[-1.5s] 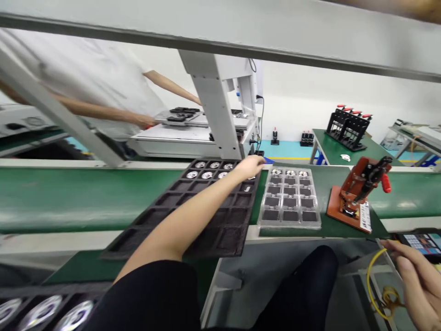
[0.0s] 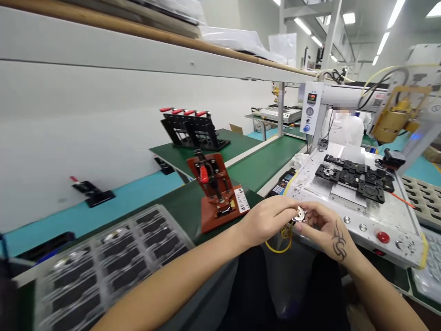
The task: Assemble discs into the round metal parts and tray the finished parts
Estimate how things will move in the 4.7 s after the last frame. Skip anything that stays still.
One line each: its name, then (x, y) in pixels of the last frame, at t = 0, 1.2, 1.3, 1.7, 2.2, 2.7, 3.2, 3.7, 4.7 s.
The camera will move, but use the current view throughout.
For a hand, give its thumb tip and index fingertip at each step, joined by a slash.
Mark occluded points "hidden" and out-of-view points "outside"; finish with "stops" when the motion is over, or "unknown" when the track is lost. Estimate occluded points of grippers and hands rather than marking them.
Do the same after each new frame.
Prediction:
round metal watch case: (300, 214) (331, 167) (329, 169) (328, 171) stops
round metal watch case: (330, 172) (321, 153) (317, 154) (302, 170) (307, 219) (314, 232) (313, 232) (311, 230) (304, 237)
left hand: (294, 217)/(299, 219) (324, 159)/(323, 152) (319, 161)/(319, 153) (303, 178)/(304, 167) (307, 233)/(308, 215) (314, 247)/(316, 230) (315, 252)/(315, 233) (318, 250)/(315, 235) (305, 252)/(306, 240)
right hand: (295, 226)/(295, 210) (329, 173)/(333, 171) (326, 173)/(330, 172) (325, 171)/(327, 172) (404, 219)/(402, 216) (407, 245)/(417, 243) (406, 246)/(419, 243) (406, 246)/(419, 243) (311, 236)/(308, 233)

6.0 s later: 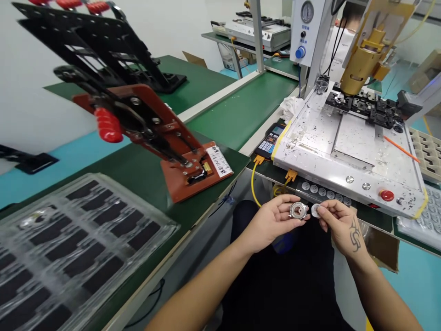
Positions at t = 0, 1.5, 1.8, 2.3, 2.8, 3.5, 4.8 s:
round metal watch case: (298, 211) (299, 219) (300, 219) (300, 217) (294, 208) (286, 213) (244, 167)
small grey disc: (316, 211) (299, 219) (300, 219) (300, 215) (294, 208) (286, 212) (243, 167)
toggle press lever with red handle: (108, 125) (108, 125) (108, 125) (108, 125) (108, 125) (108, 125) outside
left hand: (305, 224)/(299, 201) (300, 220)/(306, 205) (301, 220)/(307, 206) (299, 224)/(305, 207) (295, 213)/(295, 209) (292, 219)/(288, 216) unknown
right hand: (318, 207)/(319, 209) (305, 215)/(309, 223) (306, 215)/(310, 223) (302, 216)/(309, 217) (298, 207)/(300, 207) (288, 213)/(290, 214) (240, 178)/(239, 162)

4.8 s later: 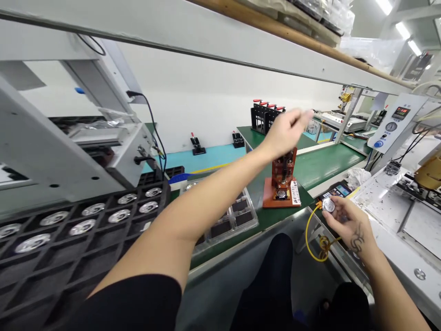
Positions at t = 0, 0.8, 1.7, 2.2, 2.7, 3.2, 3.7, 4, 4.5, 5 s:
round metal watch case: hidden hidden hidden hidden hidden hidden (407, 203) (407, 203) (398, 193) (409, 182)
round metal watch case: (329, 205) (295, 190) (282, 196) stops
round metal watch case: (281, 194) (280, 191) (106, 186) (114, 224) (126, 225) (146, 226) (179, 228) hidden hidden hidden
round metal watch case: (215, 184) (215, 184) (215, 184) (215, 184) (215, 184) (218, 173) (341, 225) (387, 236) outside (426, 208)
small grey disc: (329, 205) (295, 190) hidden hidden hidden hidden hidden hidden hidden hidden
toggle press lever with red handle: (292, 127) (287, 131) (287, 131) (287, 166) (289, 162) stops
left hand: (313, 115)/(302, 133) (283, 197)/(285, 193) (119, 187)/(116, 176) (124, 223)/(128, 224) (193, 192)/(191, 192) (228, 175)/(225, 176) (340, 226)/(345, 230) (380, 226)/(397, 220) (399, 206)/(401, 200) (417, 195)/(416, 185)
right hand: (325, 211)/(327, 200) (292, 195)/(292, 190) (304, 146)/(302, 156) (293, 160)/(283, 163) (304, 202)/(295, 193) (332, 236)/(324, 234) (336, 234)/(337, 216) (383, 245)/(385, 231) outside (416, 210)/(421, 207)

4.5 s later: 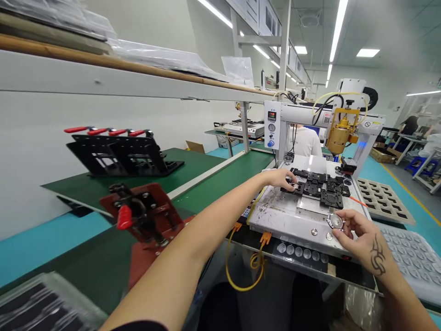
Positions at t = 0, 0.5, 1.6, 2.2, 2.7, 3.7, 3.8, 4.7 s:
round metal watch case: (291, 180) (289, 170) (257, 236) (314, 276) (310, 285) (312, 279) (306, 280) (285, 284)
round metal watch case: (335, 222) (303, 185) (294, 185) (294, 185) (294, 185) hidden hidden hidden
small grey disc: hidden hidden hidden hidden (324, 272) (340, 274) (334, 273) (304, 283)
left hand: (294, 191)/(296, 184) (294, 179)/(295, 170) (261, 246)/(262, 227) (314, 291)/(319, 274) (311, 298)/(316, 284) (312, 290)/(315, 272) (308, 294)/(308, 273) (281, 282)/(289, 269)
right hand: (332, 228)/(334, 214) (301, 189)/(305, 184) (367, 223)/(371, 224) (341, 274)/(339, 281) (327, 276)/(321, 266) (342, 273)/(339, 267) (334, 270)/(335, 269) (306, 274)/(312, 287)

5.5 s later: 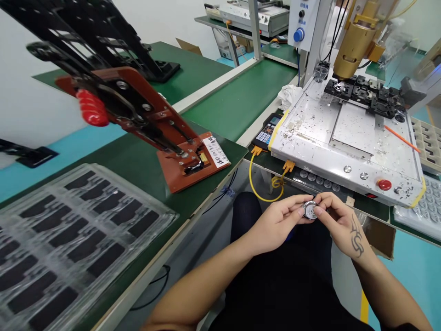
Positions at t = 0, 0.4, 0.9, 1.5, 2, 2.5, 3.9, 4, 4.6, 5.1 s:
round metal watch case: (310, 211) (310, 211) (305, 208) (293, 198) (287, 201) (286, 202) (222, 165) (213, 159) (212, 157) (197, 153)
round metal watch case: (194, 166) (194, 166) (194, 166) (194, 166) (194, 166) (194, 166) (194, 166) (194, 166) (194, 166) (185, 159)
small grey disc: (310, 211) (310, 211) (305, 207) (294, 197) (288, 199) (288, 200) (234, 162) (226, 157) (218, 156) (204, 152)
toggle press lever with red handle: (92, 108) (92, 108) (92, 108) (92, 108) (92, 108) (92, 108) (78, 103) (34, 81) outside outside
left hand: (312, 211)/(317, 199) (313, 213)/(318, 200) (305, 213)/(310, 189) (294, 205)/(293, 196) (291, 205)/(288, 203) (291, 206)/(288, 205) (150, 94)/(99, 127) (111, 49)/(50, 104) (128, 144)/(132, 148) (187, 168)/(181, 165)
right hand: (316, 207)/(318, 216) (316, 207)/(319, 216) (309, 210)/(306, 205) (296, 199)/(296, 197) (290, 201)/(291, 200) (290, 201)/(293, 202) (233, 172)/(228, 152) (224, 169)/(220, 150) (217, 165)/(215, 153) (200, 162)/(202, 153)

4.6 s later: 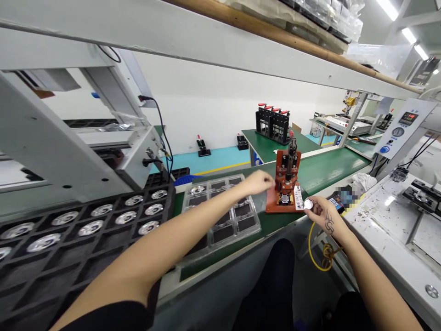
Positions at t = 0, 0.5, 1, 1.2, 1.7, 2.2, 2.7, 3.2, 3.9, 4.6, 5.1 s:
round metal watch case: (308, 204) (296, 196) (289, 197) (285, 197) (286, 201) stops
round metal watch case: (285, 199) (284, 195) (258, 194) (258, 194) (254, 195) (264, 204) (287, 223) (278, 234) (118, 240) (117, 246) (117, 258)
round metal watch case: (198, 190) (198, 190) (198, 190) (198, 190) (198, 190) (198, 190) (198, 190) (198, 190) (198, 190) (196, 190) (312, 221)
small grey disc: hidden hidden (258, 194) (258, 194) (255, 195) (266, 204) (289, 223) (284, 229) hidden hidden hidden
small grey disc: (308, 204) (296, 196) hidden hidden hidden hidden hidden hidden hidden hidden hidden
toggle press lever with red handle: (291, 134) (291, 134) (291, 134) (291, 134) (295, 128) (292, 169) stops
left hand: (277, 180)/(275, 181) (286, 202)/(283, 199) (262, 200)/(261, 195) (261, 201)/(260, 196) (254, 202)/(258, 191) (264, 213)/(269, 200) (289, 234)/(294, 215) (277, 231)/(275, 227) (133, 238)/(127, 236) (207, 185)/(204, 181) (306, 218)/(310, 223)
right hand: (306, 209)/(306, 201) (293, 201)/(294, 196) unknown

